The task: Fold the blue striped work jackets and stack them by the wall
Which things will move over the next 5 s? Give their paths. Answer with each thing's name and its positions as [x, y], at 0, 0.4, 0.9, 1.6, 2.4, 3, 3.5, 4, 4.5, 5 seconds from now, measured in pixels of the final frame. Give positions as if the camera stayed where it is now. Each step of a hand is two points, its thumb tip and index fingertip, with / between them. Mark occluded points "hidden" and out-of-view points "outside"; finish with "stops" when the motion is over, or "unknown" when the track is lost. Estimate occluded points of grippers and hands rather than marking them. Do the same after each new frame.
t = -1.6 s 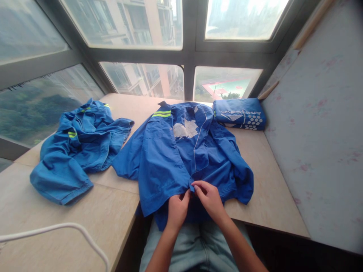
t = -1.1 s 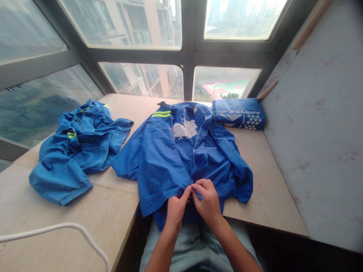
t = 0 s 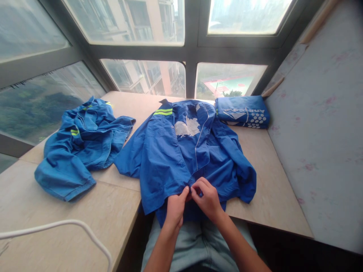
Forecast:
left hand: [191, 186]/[191, 188] [191, 187]/[191, 190] [190, 186]/[191, 191] [193, 204]/[194, 215] [181, 172]/[180, 173] [181, 161]/[180, 162] [181, 159]/[181, 160] [181, 159]/[180, 157] [184, 161]/[185, 161] [189, 188]/[190, 181]
right hand: [194, 188]/[193, 192] [195, 190]/[193, 193] [195, 185]/[193, 190] [193, 192]/[194, 198] [205, 164]/[202, 161] [209, 153]/[209, 149] [209, 145]/[208, 143] [209, 147]/[208, 141] [212, 147]/[211, 142] [218, 162]/[220, 155]

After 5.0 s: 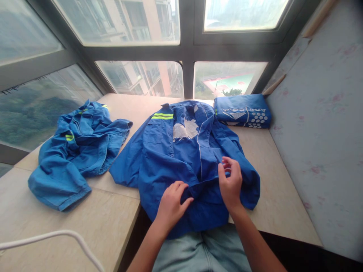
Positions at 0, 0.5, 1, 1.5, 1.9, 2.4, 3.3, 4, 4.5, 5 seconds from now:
left hand: [188, 195]/[189, 187] [175, 209]/[183, 202] [174, 225]/[182, 224] [179, 189]/[180, 184] [182, 183]/[184, 183] [184, 181]/[187, 181] [188, 179]/[188, 179] [186, 179]/[185, 179] [186, 182]/[187, 180] [183, 181]/[185, 178]
right hand: [218, 167]/[219, 159] [196, 202]/[194, 187] [211, 219]/[200, 216] [198, 183]/[202, 186] [196, 184]/[194, 181] [191, 179]/[189, 178] [192, 183]/[185, 179] [190, 179]/[187, 180] [190, 177]/[189, 180] [191, 174]/[191, 172]

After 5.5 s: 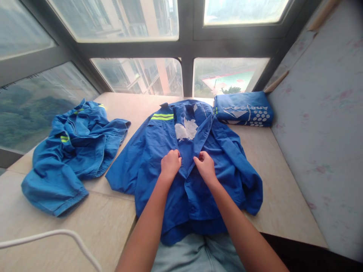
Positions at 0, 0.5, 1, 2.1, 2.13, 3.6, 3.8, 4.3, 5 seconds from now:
left hand: [181, 158]/[179, 157] [182, 154]/[184, 154] [182, 156]/[186, 155] [184, 155]/[185, 155] [184, 155]/[185, 155] [182, 154]/[183, 153] [182, 153]/[182, 153] [185, 157]/[187, 155] [183, 159]/[187, 158]
right hand: [194, 157]/[195, 157] [188, 157]/[186, 156] [189, 157]/[186, 156] [189, 158]/[184, 155] [189, 158]/[184, 155] [189, 158]/[184, 155] [187, 157]/[185, 155] [189, 155]/[189, 158] [188, 159]/[188, 159]

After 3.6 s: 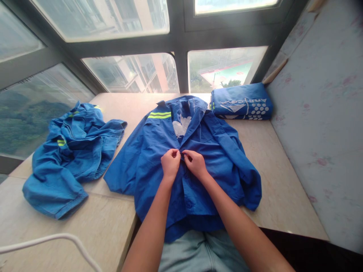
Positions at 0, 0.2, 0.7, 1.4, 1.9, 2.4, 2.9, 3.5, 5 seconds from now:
blue work jacket with yellow stripes: [183, 164] [182, 164] [185, 165] [185, 166] [185, 166] [184, 166] [190, 181] stops
left hand: [178, 152]/[179, 152] [178, 152]/[179, 151] [182, 155]/[184, 153] [180, 158]/[183, 156] [182, 155]/[182, 157] [179, 159]/[179, 156] [187, 176]/[188, 175] [182, 151]/[182, 149] [185, 153]/[189, 151]
right hand: [186, 156]/[181, 153] [184, 155]/[181, 153] [186, 153]/[186, 156] [185, 157]/[185, 158] [186, 158]/[185, 159] [187, 156]/[186, 157] [196, 172]/[192, 173] [198, 152]/[201, 159] [190, 155]/[189, 155]

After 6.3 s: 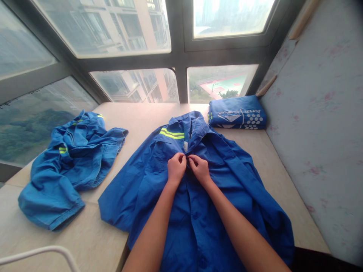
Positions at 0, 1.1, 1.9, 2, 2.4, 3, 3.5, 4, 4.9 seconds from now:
left hand: [185, 157]/[186, 157] [185, 158]/[186, 156] [189, 158]/[188, 157] [190, 158]/[188, 157] [189, 160]/[189, 157] [187, 162]/[188, 156] [184, 146]/[186, 145] [185, 142]/[186, 140] [181, 139]/[182, 139]
right hand: [191, 160]/[187, 158] [189, 160]/[187, 159] [192, 160]/[190, 160] [192, 159]/[190, 160] [192, 158]/[191, 161] [192, 158]/[192, 160] [199, 143]/[197, 148] [201, 132]/[201, 133] [186, 135]/[186, 135]

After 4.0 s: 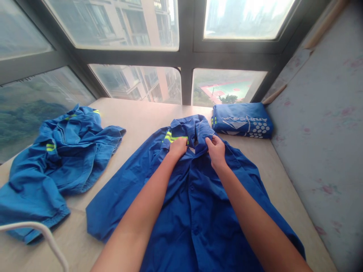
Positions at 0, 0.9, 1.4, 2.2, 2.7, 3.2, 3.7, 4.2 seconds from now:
left hand: [187, 147]/[188, 145] [183, 143]/[184, 143] [175, 137]/[175, 136] [186, 135]/[187, 134] [185, 137]/[187, 136] [184, 138]/[189, 137] [186, 138]/[189, 137] [190, 137]/[188, 138]
right hand: [206, 138]/[206, 139] [189, 140]/[189, 139] [183, 138]/[184, 138] [191, 136]/[190, 135] [190, 136]/[189, 135] [190, 139]/[188, 139] stops

